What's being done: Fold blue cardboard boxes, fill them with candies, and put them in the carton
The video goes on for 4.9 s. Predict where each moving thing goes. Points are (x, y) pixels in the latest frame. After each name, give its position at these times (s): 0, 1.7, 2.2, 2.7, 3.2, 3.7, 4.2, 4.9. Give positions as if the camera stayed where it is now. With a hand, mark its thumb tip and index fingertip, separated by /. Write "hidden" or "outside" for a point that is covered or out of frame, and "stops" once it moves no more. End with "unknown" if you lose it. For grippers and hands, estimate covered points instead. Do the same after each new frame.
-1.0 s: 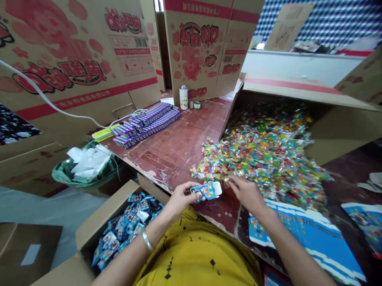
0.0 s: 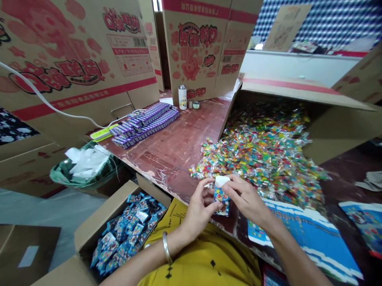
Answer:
small blue candy box: (221, 199) (163, 211) hidden hidden hidden hidden hidden hidden
small blue candy box: hidden (256, 219) (256, 219) (256, 219) (256, 220) (249, 203) (233, 208) (220, 227)
left hand: (224, 205)/(215, 182) (166, 218)/(171, 212) (118, 227)/(120, 222) (115, 238)/(118, 234) (225, 242)/(228, 244) (241, 199)/(249, 205) (235, 203)/(236, 207) (232, 220)/(226, 231)
right hand: (225, 187)/(222, 195) (252, 193)/(251, 189) unknown

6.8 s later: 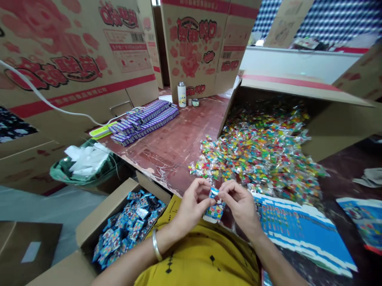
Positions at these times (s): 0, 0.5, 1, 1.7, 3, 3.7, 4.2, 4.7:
small blue candy box: (215, 206) (212, 209) (200, 199) (216, 190) (211, 207) (208, 201) (150, 206) hidden
clear packet of colorful candies: hidden hidden (241, 189) (226, 178) hidden hidden hidden hidden
left hand: (215, 200)/(210, 187) (212, 203)/(214, 187) (197, 190)/(190, 187) (216, 201)/(215, 191) (213, 205)/(206, 187) (209, 199)/(209, 187) (153, 207)/(160, 200) (188, 209)/(192, 212)
right hand: (218, 193)/(221, 193) (219, 191)/(220, 199) (242, 189)/(238, 183) (231, 175)/(234, 177) (213, 195)/(217, 192) (211, 210)/(210, 187) (224, 204)/(229, 176) (273, 206)/(271, 200)

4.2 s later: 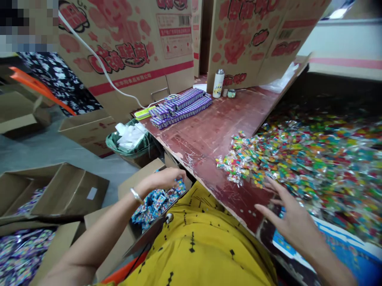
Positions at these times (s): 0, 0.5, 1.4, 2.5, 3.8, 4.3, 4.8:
small blue candy box: (290, 234) (290, 234) (302, 217) (257, 195) (251, 203) (244, 199) (234, 179)
clear packet of colorful candies: hidden hidden hidden hidden hidden (252, 174) (263, 173)
left hand: (181, 187)/(188, 183) (215, 199)/(219, 203) (297, 243)/(296, 212) (259, 197)/(259, 200) (253, 202)/(248, 186) (241, 193)/(234, 188) (232, 186)/(230, 177)
right hand: (256, 206)/(267, 179) (320, 228)/(318, 221) (308, 205)/(312, 211) (267, 206)/(270, 197) (258, 188)/(261, 192) (257, 181)/(254, 178) (274, 169)/(271, 169)

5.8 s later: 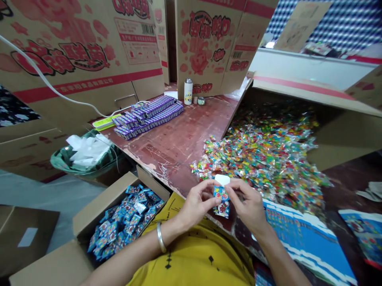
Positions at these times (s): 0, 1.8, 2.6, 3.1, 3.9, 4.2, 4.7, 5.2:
small blue candy box: hidden hidden (262, 216) (260, 207) (231, 216) (231, 220) (231, 201) (225, 210)
left hand: (224, 201)/(221, 187) (149, 195)/(148, 192) (260, 267)/(258, 251) (265, 234)/(254, 194) (235, 235)/(244, 216) (234, 232)/(239, 225) (233, 209)/(224, 183) (230, 213)/(221, 193)
right hand: (227, 190)/(225, 190) (237, 201)/(242, 180) (264, 201)/(261, 196) (271, 193)/(272, 198) (242, 221)/(238, 216) (241, 236)/(239, 233) (235, 200)/(240, 188) (232, 197)/(235, 192)

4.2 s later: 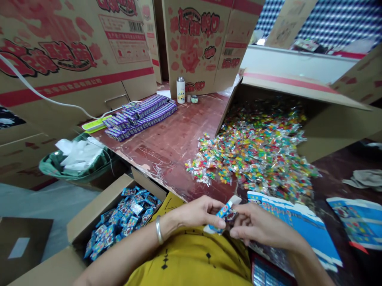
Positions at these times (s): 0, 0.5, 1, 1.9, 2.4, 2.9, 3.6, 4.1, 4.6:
small blue candy box: (223, 214) (221, 196) (217, 206) (204, 211) (176, 173) (202, 185) (213, 191) (210, 196) (209, 196)
left hand: (226, 226)/(232, 220) (225, 204)/(216, 180) (222, 208)/(214, 189) (207, 204)/(202, 194) (177, 180)/(178, 171) (201, 191)/(204, 182) (215, 196)/(212, 177) (212, 196)/(207, 181) (209, 196)/(210, 176)
right hand: (233, 229)/(232, 227) (228, 196)/(232, 184) (224, 193)/(228, 188) (219, 188)/(217, 192) (211, 167)/(211, 167) (211, 174)/(209, 172) (218, 184)/(219, 176) (216, 183)/(220, 183) (215, 180)/(217, 186)

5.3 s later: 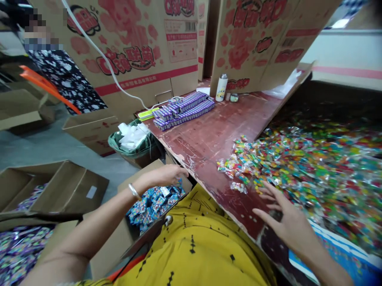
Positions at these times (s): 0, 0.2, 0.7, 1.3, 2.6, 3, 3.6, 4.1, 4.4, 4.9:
small blue candy box: hidden hidden (301, 240) (306, 241) (259, 197) (257, 209) (258, 200) (252, 207) stops
left hand: (179, 182)/(190, 179) (186, 177)/(194, 173) outside/(304, 285) (302, 273)/(302, 256) (269, 202)/(281, 197) (267, 215)/(273, 212) (260, 199)/(253, 177) (257, 202)/(250, 187) (254, 203)/(251, 188) (253, 203)/(256, 189)
right hand: (257, 208)/(263, 182) (280, 212)/(283, 192) (320, 227)/(312, 219) (314, 219)/(315, 223) (272, 214)/(269, 190) (266, 224)/(262, 223) (266, 198)/(272, 187) (264, 196)/(268, 194) (259, 194)/(261, 195) (260, 192)/(260, 200)

